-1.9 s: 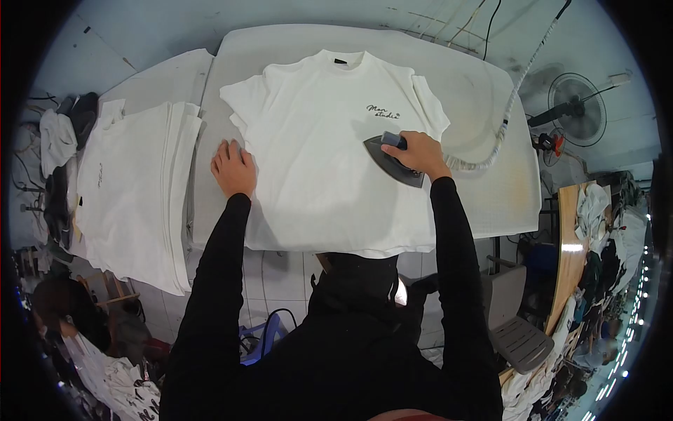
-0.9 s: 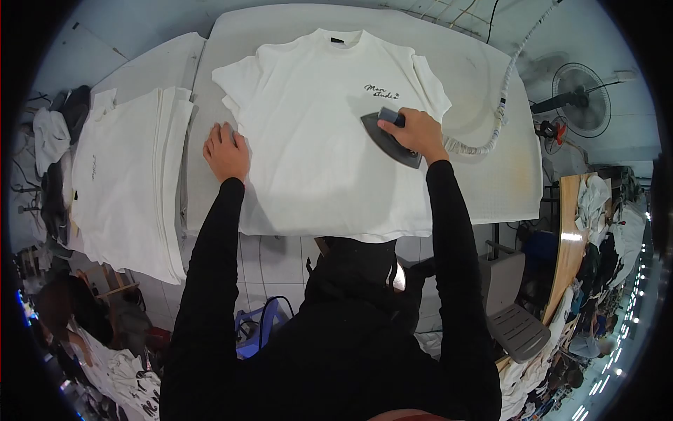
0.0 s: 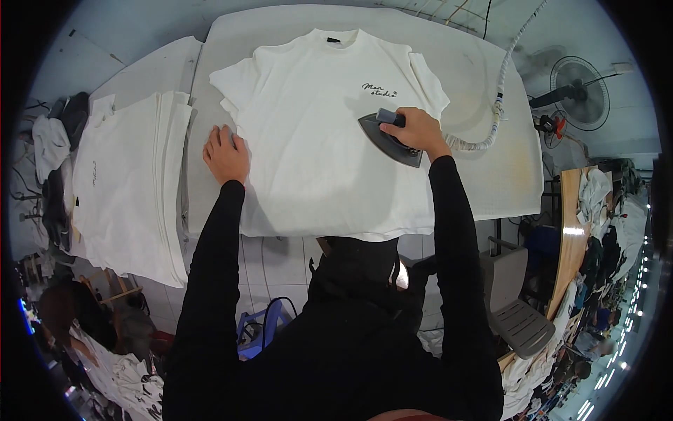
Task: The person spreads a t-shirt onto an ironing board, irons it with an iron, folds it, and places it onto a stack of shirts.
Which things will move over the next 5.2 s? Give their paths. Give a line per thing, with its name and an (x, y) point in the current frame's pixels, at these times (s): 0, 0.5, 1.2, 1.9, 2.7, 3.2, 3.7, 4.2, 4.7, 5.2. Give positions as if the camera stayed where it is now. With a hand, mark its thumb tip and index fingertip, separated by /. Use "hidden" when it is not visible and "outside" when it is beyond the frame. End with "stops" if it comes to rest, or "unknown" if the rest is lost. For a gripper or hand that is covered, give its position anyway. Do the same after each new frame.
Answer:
gray steam iron with hose: (391, 136) (391, 137) (392, 139) (393, 133) (391, 140) (418, 129) (393, 136) (392, 124) (386, 137) (390, 129)
left hand: (235, 136)/(225, 126) (242, 133)/(230, 144) stops
right hand: (383, 126)/(397, 119) (381, 127)/(395, 124) (383, 129)/(397, 124) (383, 119)/(397, 116) (382, 128)/(395, 124) (413, 106)/(427, 114) (384, 118)/(402, 123) (380, 106)/(398, 112) (373, 122)/(392, 125) (377, 111)/(396, 115)

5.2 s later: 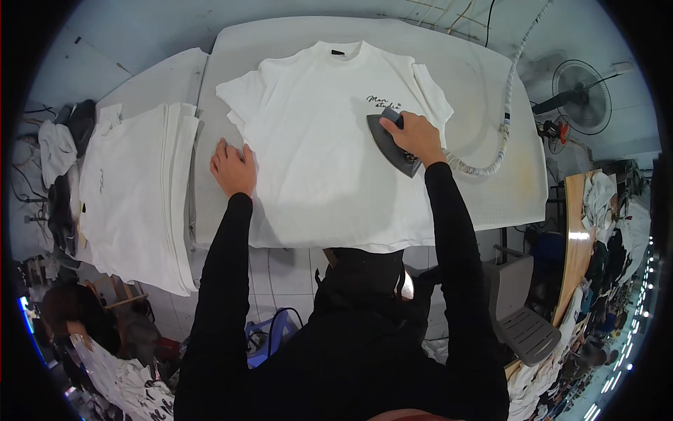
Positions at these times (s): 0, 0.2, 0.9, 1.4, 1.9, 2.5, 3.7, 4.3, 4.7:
white t-shirt with black script logo: (339, 144) (339, 144) (339, 144) (339, 144) (339, 144) (352, 144) outside (345, 90) (345, 111)
gray steam iron with hose: (395, 142) (393, 143) (414, 172) (494, 152) (495, 159) stops
left hand: (245, 147)/(238, 156) (246, 148)/(239, 158) (245, 148)/(238, 158) (247, 147)/(238, 159) (270, 243)/(257, 247) (180, 258)/(192, 253) (170, 13)/(175, 18) (247, 184)/(246, 188) (244, 218)/(238, 218)
right hand: (382, 124)/(401, 128) (380, 126)/(401, 131) (407, 160)/(423, 160) (495, 132)/(509, 133) (454, 247)/(454, 247) (554, 202)/(543, 192) (537, 36)/(527, 36) (453, 168)/(452, 176) (456, 197)/(458, 202)

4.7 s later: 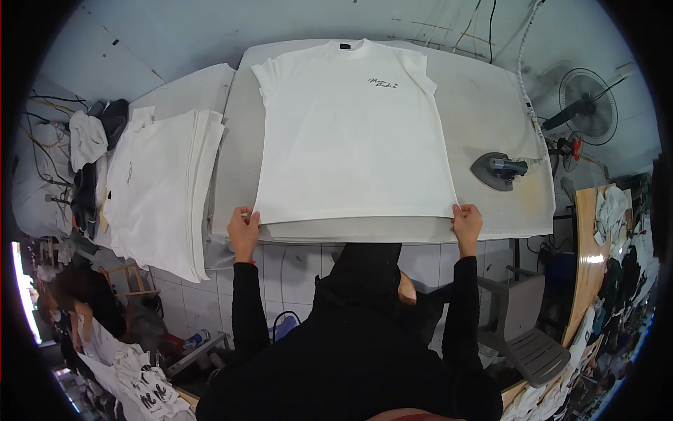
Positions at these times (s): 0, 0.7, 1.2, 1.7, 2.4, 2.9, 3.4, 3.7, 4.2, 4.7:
white t-shirt with black script logo: (351, 124) (351, 127) (348, 129) (357, 122) (351, 128) (347, 135) (351, 135) (346, 135) stops
gray steam iron with hose: (496, 171) (496, 171) (496, 171) (496, 171) (496, 171) (496, 171) (496, 170) (495, 171) (465, 150) (344, 126)
left hand: (256, 213)/(251, 213) (253, 166)/(246, 164) (267, 90)/(261, 93) (261, 87)/(259, 88) (252, 121)/(245, 114) (268, 226)/(261, 236) (298, 161)/(290, 142) (265, 183)/(255, 173) (257, 189)/(251, 191) (254, 104)/(243, 111)
right hand: (455, 204)/(458, 210) (441, 166)/(448, 170) (419, 80)/(429, 75) (398, 162)/(406, 146) (453, 211)/(459, 211) (453, 217)/(458, 217) (505, 159)/(510, 147) (504, 173)/(504, 156) (459, 132)/(470, 137) (321, 107)/(341, 107)

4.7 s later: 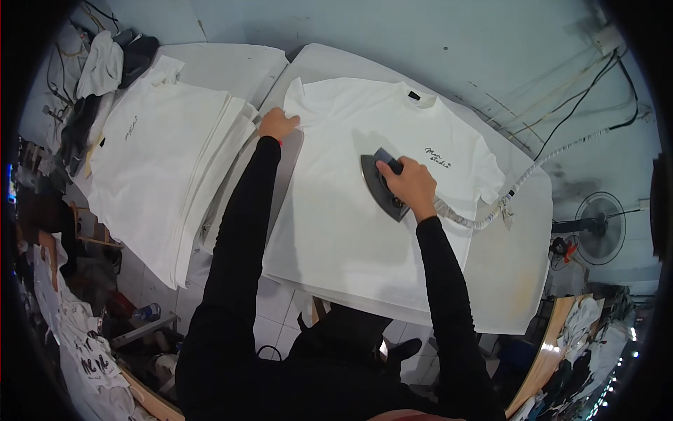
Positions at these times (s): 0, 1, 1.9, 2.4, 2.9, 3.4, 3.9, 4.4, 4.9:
white t-shirt with black script logo: (379, 192) (376, 193) (376, 190) (374, 191) (387, 189) (394, 200) (380, 209) (394, 202) (396, 198)
gray steam iron with hose: (386, 183) (331, 176) (326, 232) (392, 199) (370, 224) (438, 273) (406, 283) (345, 223) (441, 249)
left hand: (299, 115)/(282, 116) (284, 104)/(280, 110) (284, 104)/(279, 110) (284, 104)/(280, 110) (283, 104)/(278, 110) (278, 211)/(266, 207) (265, 269)/(259, 275) (260, 264)/(262, 258) (261, 265)/(262, 267)
right hand: (380, 165)/(398, 171) (309, 161)/(331, 158) (301, 235)/(322, 228) (385, 179)/(405, 188) (357, 218)/(375, 219) (445, 265)/(456, 268) (403, 285)/(418, 281) (328, 223)/(349, 219) (451, 235)/(459, 246)

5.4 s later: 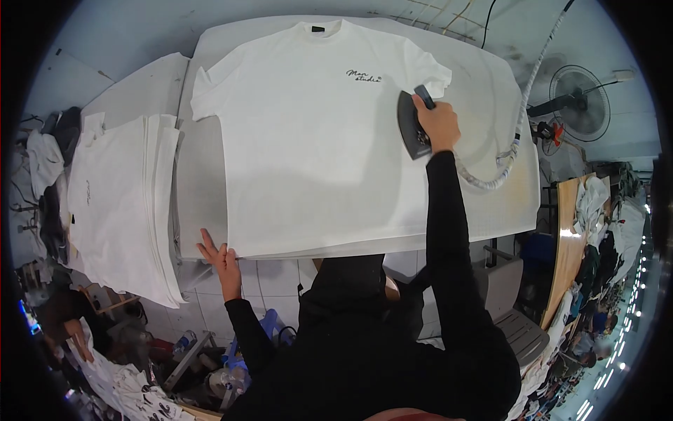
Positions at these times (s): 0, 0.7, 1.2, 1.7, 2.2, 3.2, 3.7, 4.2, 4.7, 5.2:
white t-shirt with black script logo: (324, 128) (333, 133) (331, 137) (329, 146) (328, 181) (337, 170) (349, 162) (338, 166) (324, 170) (300, 166)
gray steam iron with hose: (417, 123) (481, 177) (501, 164) stops
left hand: (229, 252)/(231, 254) (230, 250)/(233, 251) (238, 239)/(228, 240) (234, 257)/(231, 260) (237, 292)/(233, 297) (428, 93)/(423, 87) (465, 121)/(465, 115) (431, 124)/(435, 120) (200, 131)/(187, 138) (188, 158)/(181, 131)
right hand: (415, 99)/(431, 110) (489, 160)/(497, 171) (440, 214)/(443, 219) (445, 229)/(445, 231) (441, 268)/(442, 271) (453, 145)/(455, 152) (455, 163)/(455, 167) (456, 168)/(459, 167) (317, 102)/(312, 93) (241, 125)/(240, 95)

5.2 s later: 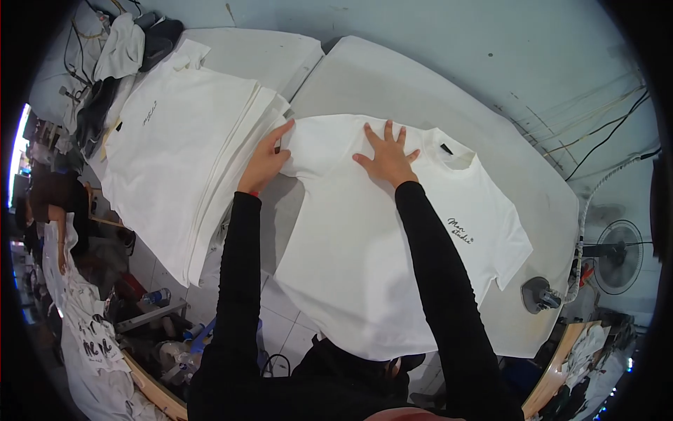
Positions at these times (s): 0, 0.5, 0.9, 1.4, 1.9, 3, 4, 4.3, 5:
white t-shirt with black script logo: (394, 232) (396, 238) (410, 239) (412, 235) (407, 238) (404, 243) stops
gray steam iron with hose: (539, 296) (539, 296) (539, 296) (539, 296) (539, 296) (539, 296) (539, 266) (474, 228) (519, 245)
left hand: (287, 158)/(292, 126) (285, 156)/(291, 123) (422, 167)/(425, 155) (430, 144)/(433, 122) (296, 161)/(303, 140) (286, 266)/(274, 252) (280, 222)/(271, 204) stops
right hand: (357, 158)/(368, 128) (424, 239)/(435, 221) (477, 222)/(484, 205) (474, 165)/(480, 149) (480, 277)/(490, 259) (456, 358)/(461, 355) (557, 258)/(555, 262) (489, 207)/(495, 211) (535, 226)/(537, 236)

